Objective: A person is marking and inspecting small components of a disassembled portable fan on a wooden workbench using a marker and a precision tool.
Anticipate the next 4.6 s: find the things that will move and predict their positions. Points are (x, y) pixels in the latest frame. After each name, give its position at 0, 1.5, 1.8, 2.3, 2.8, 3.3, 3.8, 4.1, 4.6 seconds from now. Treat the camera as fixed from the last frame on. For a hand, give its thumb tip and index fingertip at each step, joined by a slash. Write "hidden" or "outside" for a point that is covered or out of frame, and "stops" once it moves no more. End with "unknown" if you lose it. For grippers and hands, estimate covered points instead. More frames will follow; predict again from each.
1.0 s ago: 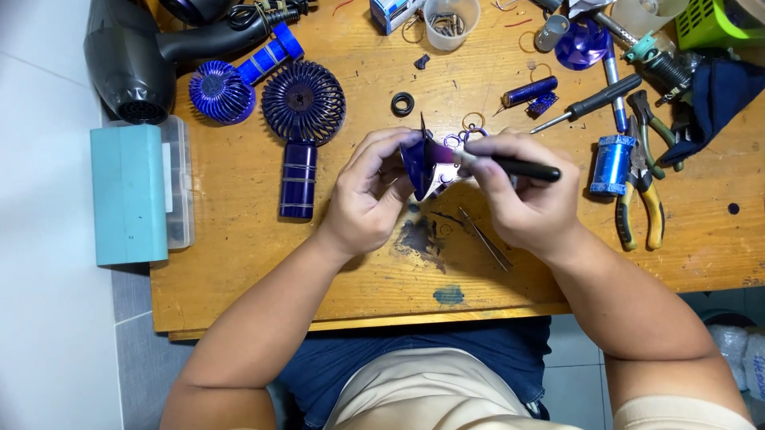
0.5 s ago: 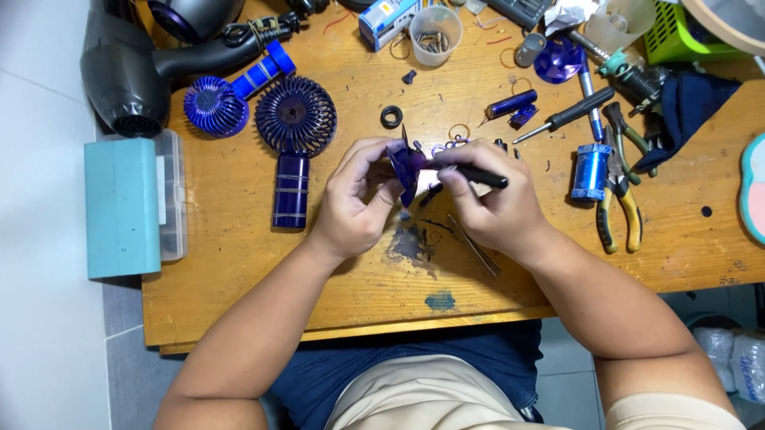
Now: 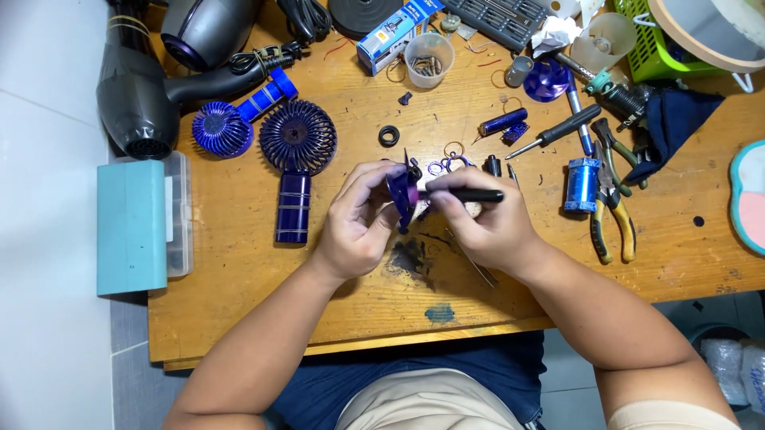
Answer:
black-handled brush with purple bristles: (455, 195) (456, 201) (462, 189) (479, 182) (460, 192) (461, 203) (463, 199) (458, 205) (445, 228)
left hand: (402, 204)/(399, 170) (395, 198)/(401, 168) (403, 207)/(404, 174) (404, 208)/(402, 177) (406, 210)/(405, 179) (397, 198)/(404, 174) (393, 193)/(404, 174) (392, 198)/(403, 176) (387, 195)/(405, 180)
right hand: (439, 187)/(430, 182) (435, 198)/(426, 194) (440, 181)/(432, 185) (456, 176)/(446, 176) (443, 186)/(434, 184) (437, 205)/(431, 196) (445, 209)/(437, 197) (444, 215)/(438, 201) (434, 229)/(429, 212)

